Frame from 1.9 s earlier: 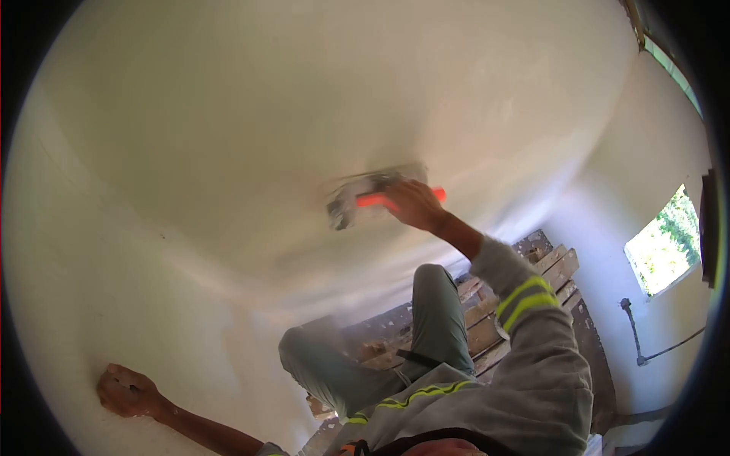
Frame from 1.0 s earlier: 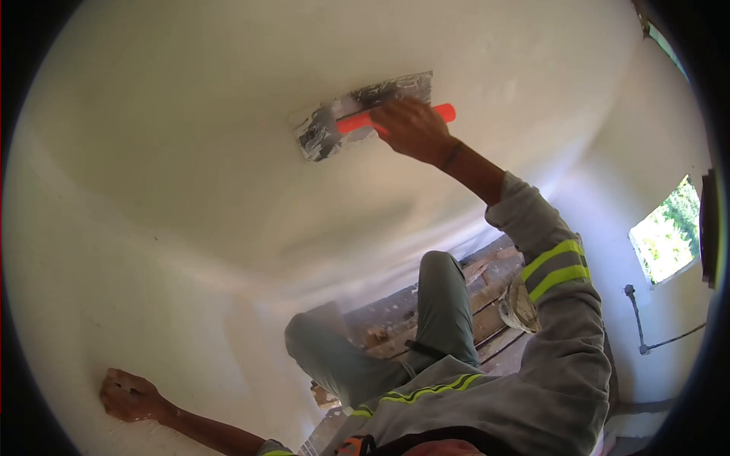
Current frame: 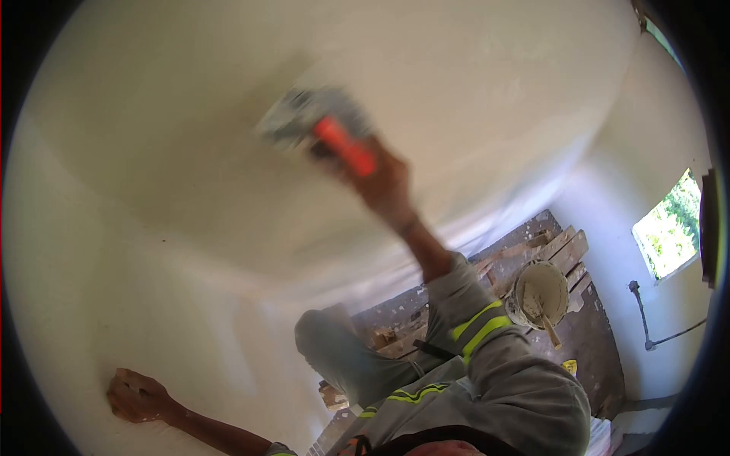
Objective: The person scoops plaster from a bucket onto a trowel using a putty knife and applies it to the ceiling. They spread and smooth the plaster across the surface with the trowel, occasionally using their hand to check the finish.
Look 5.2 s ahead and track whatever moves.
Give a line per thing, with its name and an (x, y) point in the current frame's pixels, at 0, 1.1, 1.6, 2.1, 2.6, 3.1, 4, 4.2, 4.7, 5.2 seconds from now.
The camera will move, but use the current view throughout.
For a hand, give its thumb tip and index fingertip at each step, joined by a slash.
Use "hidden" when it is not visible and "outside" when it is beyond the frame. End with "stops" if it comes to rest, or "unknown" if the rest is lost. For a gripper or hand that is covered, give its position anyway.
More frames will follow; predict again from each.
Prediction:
steel trowel with orange handle: (322, 128) (272, 202) (404, 124) (225, 207) (381, 80) (458, 98) (408, 91) (510, 30) (321, 227) (345, 19)
left hand: (116, 369)/(121, 375) (114, 360)/(116, 366) (116, 359)/(120, 366) (118, 362)/(124, 371) (117, 365)/(117, 365) (119, 361)/(119, 363) (115, 351)/(116, 358) (117, 350)/(119, 360) (116, 360)/(127, 377) (120, 361)/(129, 373)
right hand: (338, 165)/(354, 147) (292, 210)/(289, 189) (426, 138)/(433, 132) (238, 221)/(233, 201) (384, 103)/(390, 99) (466, 110)/(464, 110) (432, 117)/(431, 106) (516, 32)/(515, 39) (328, 234)/(319, 222) (384, 21)/outside

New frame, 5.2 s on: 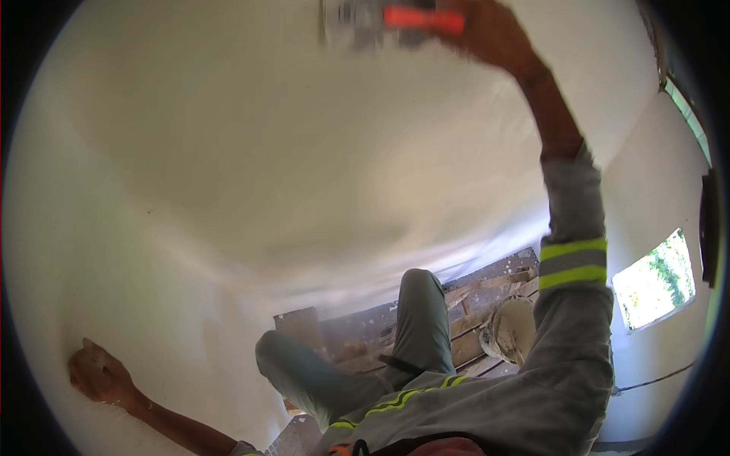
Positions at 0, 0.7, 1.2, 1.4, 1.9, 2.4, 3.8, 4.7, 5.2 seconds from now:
steel trowel with orange handle: (394, 21) outside (209, 212) (286, 254) (176, 10) (306, 279) hidden hidden hidden
left hand: (83, 338)/(91, 352) (83, 341)/(90, 358) (83, 348)/(92, 361) (86, 342)/(91, 354) (87, 351)/(93, 365) (85, 356)/(91, 365) (85, 344)/(92, 356) (87, 340)/(96, 363) (84, 350)/(86, 352)
right hand: (433, 33)/(442, 12) outside (210, 220)/(206, 214) (284, 267)/(284, 261) (124, 21)/outside (308, 286)/(303, 279) unknown

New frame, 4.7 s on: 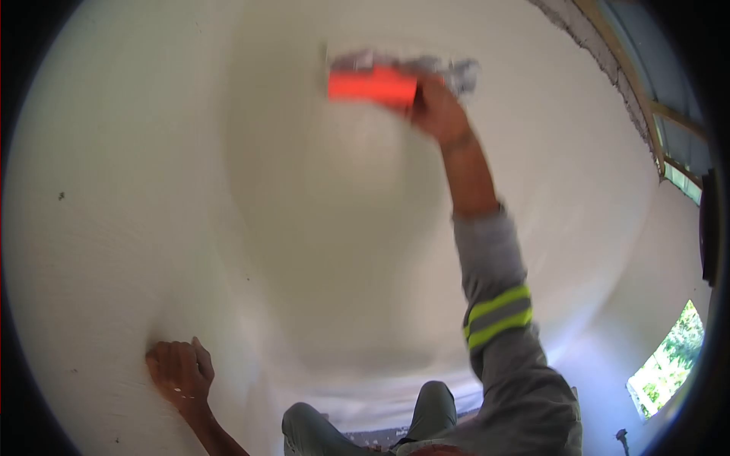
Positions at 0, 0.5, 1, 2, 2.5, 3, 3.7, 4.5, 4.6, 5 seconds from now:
steel trowel with orange handle: (397, 78) (542, 145) (438, 213) outside outside (293, 68) (348, 84) (422, 9) (443, 17) (346, 258)
left hand: (190, 337)/(190, 357) (186, 342)/(184, 345) (186, 338)/(186, 345) (192, 331)/(190, 340) (193, 333)/(190, 340) (190, 344)/(189, 350) (188, 349)/(187, 354) (190, 344)/(189, 349) (190, 344)/(190, 349) (188, 341)/(186, 356)
right hand: (399, 83)/(385, 75) (564, 152)/(548, 143) (432, 221)/(425, 206) outside outside (299, 71)/(316, 57) (359, 67)/(368, 45) (404, 5)/(432, 9) (422, 8)/(441, 5) (349, 266)/(352, 258)

